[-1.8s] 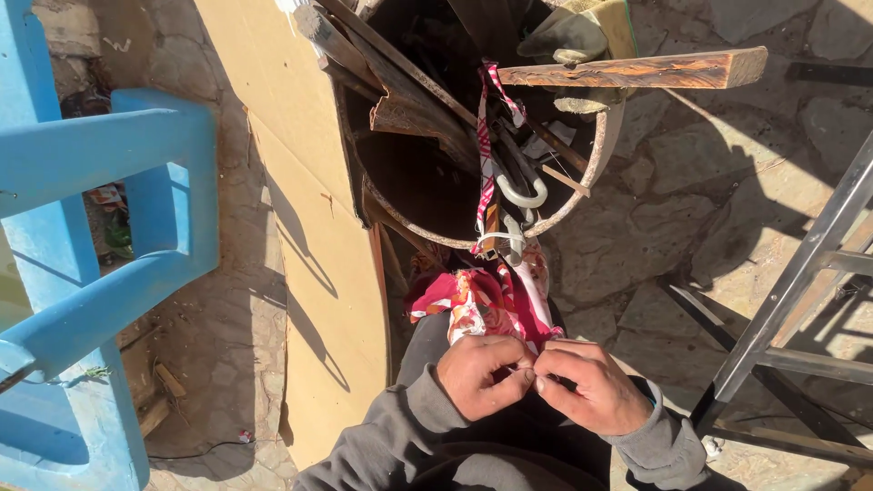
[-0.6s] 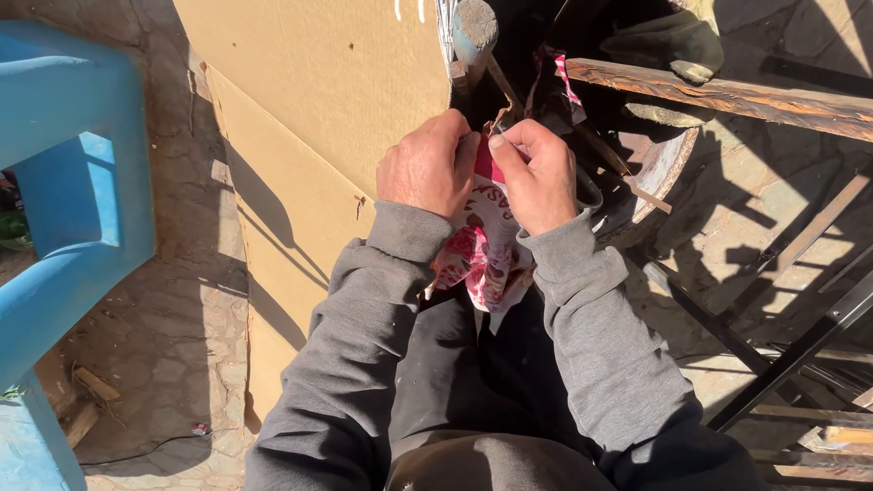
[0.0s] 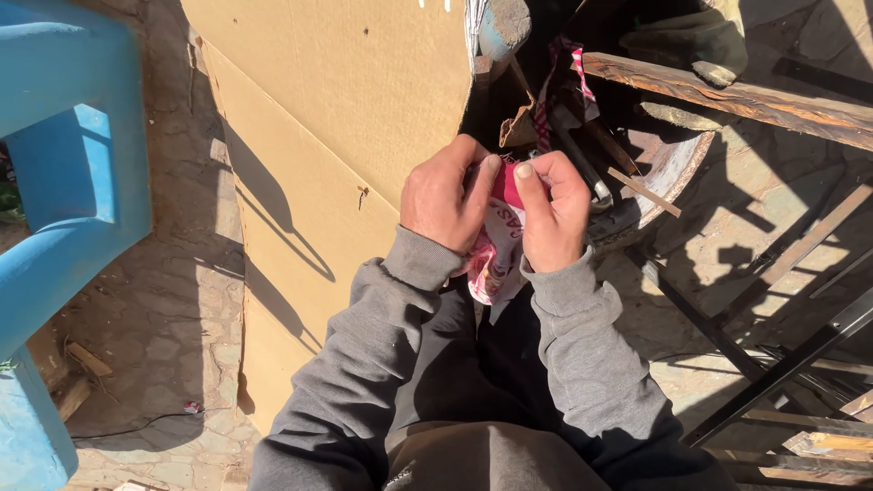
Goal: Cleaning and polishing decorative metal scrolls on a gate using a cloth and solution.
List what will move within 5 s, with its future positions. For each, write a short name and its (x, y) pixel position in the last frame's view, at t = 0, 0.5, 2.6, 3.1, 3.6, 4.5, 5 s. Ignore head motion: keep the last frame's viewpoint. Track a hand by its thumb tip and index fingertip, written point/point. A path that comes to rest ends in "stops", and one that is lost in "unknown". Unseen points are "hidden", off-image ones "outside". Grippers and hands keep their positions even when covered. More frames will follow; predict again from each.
large red floral cloth: (494, 235) (530, 394) hidden hidden outside (409, 257) (409, 257)
left hand: (494, 164)/(481, 164) outside/(560, 488) outside outside outside outside outside
right hand: (518, 172)/(517, 184) (580, 484)/(590, 474) unknown

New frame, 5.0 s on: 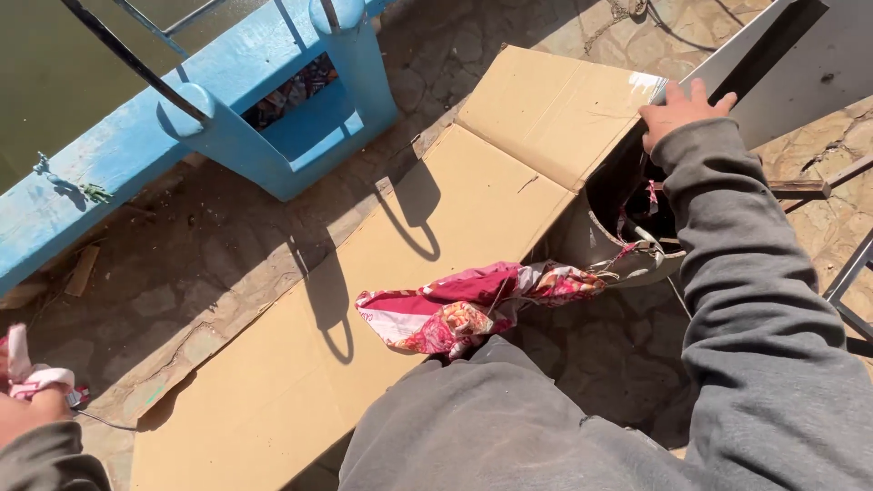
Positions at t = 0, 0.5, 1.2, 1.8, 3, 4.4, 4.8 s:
small floral rag: (30, 371) outside outside outside outside outside outside
left hand: (59, 373)/(53, 378) outside/(314, 490) outside outside outside outside outside
right hand: (639, 127)/(633, 104) (690, 165)/(680, 137) outside outside outside outside outside

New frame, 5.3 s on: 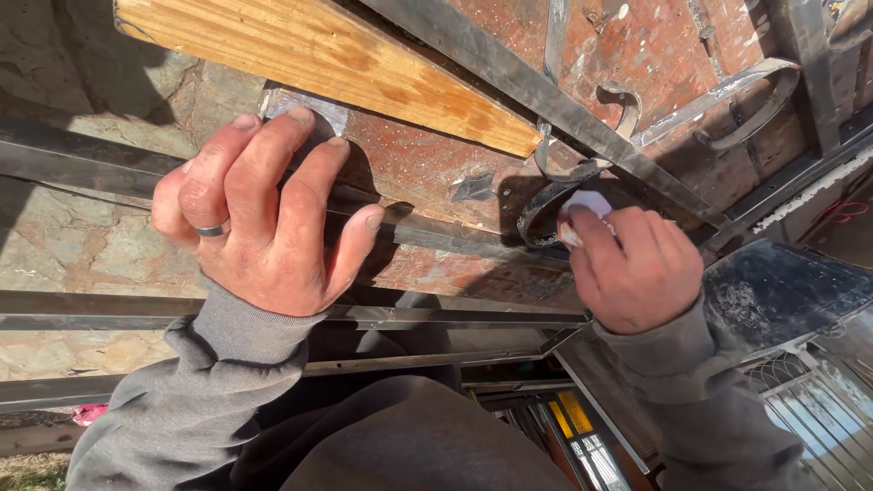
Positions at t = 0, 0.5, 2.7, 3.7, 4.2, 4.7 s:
small floral rag: (582, 213) (411, 282) (374, 280) stops
small dark sandpaper piece: (472, 187) (476, 188) (511, 216) (528, 226) (525, 222) (524, 207)
left hand: (381, 201)/(333, 142) (478, 249)/(501, 212) (552, 264)/(546, 254) (572, 261)/(571, 233) (576, 287)/(567, 233) (590, 303)/(552, 226)
right hand: (580, 247)/(577, 219) (454, 347)/(467, 291) (555, 236)/(553, 209) (644, 255)/(693, 233) (639, 257)/(688, 237) unknown

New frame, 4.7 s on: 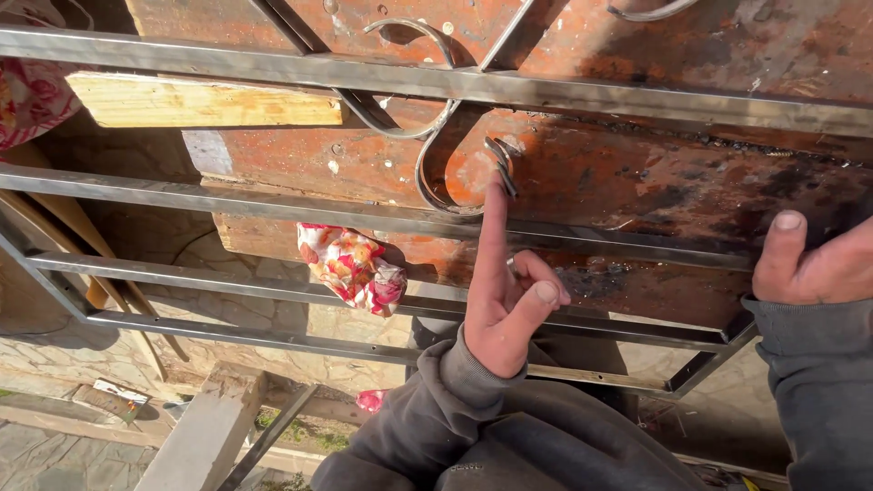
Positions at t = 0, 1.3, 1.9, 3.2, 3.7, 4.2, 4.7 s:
small dark sandpaper piece: (503, 170) (466, 161) (472, 164) (529, 160) (525, 152) (501, 142) (518, 149)
left hand: (545, 273)/(487, 179) (529, 279)/(457, 184) (536, 274)/(461, 183) (340, 360)/(316, 335) (326, 349)/(318, 335) (328, 350)/(325, 332) (300, 332)/(292, 315)

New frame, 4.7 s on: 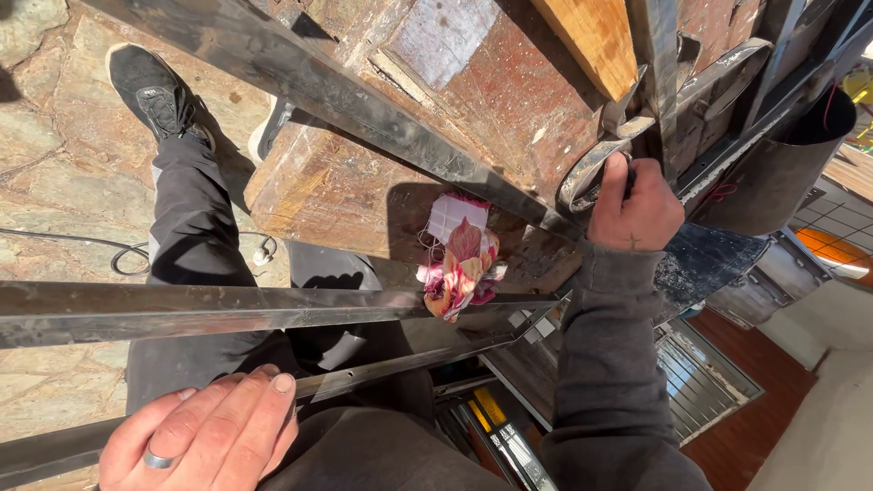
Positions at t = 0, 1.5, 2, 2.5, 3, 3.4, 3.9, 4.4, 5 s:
small floral rag: (460, 255) (460, 255) (460, 255) (460, 255) (460, 255) (460, 255) (460, 255) (460, 255) (478, 244)
small dark sandpaper piece: (628, 175) (622, 185) (630, 181) (637, 179) (628, 182) (631, 179) (627, 184) (638, 174) (625, 304)
left hand: (284, 402)/(280, 374) (283, 390)/(275, 358) (281, 391)/(274, 358) (281, 387)/(272, 358) (283, 389)/(274, 359) (283, 388)/(273, 359) (280, 385)/(270, 358) (292, 384)/(274, 357) (519, 292)/(544, 267)
right hand: (614, 157)/(625, 175) (600, 180)/(619, 194) (609, 177)/(629, 183) (613, 166)/(629, 179) (610, 173)/(626, 184) (612, 164)/(627, 183) (611, 171)/(628, 176) (620, 164)/(633, 186) (620, 287)/(608, 286)

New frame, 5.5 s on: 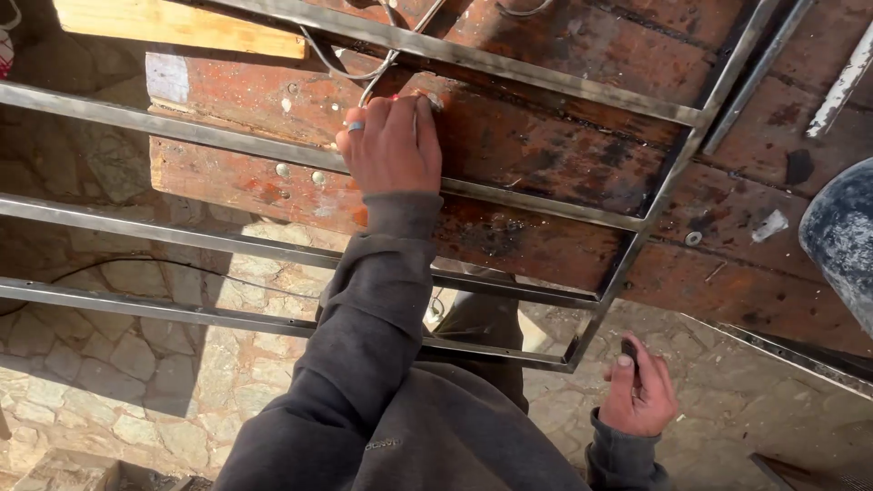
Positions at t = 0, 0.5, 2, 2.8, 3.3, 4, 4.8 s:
small floral rag: (409, 100) (390, 188) (534, 360) (534, 266) stops
small dark sandpaper piece: (629, 355) outside (564, 440) hidden hidden hidden (423, 72)
left hand: (428, 109)/(419, 105) (451, 234)/(453, 221) outside/(477, 485) (422, 166)/(419, 158) (443, 139)/(434, 130) (447, 144)/(433, 140) (388, 127)/(399, 119)
right hand: (626, 356)/(629, 339) outside (577, 452)/(565, 432) (626, 151)/(687, 108) (638, 138)/(701, 101) (630, 149)/(692, 103) (628, 155)/(693, 107)

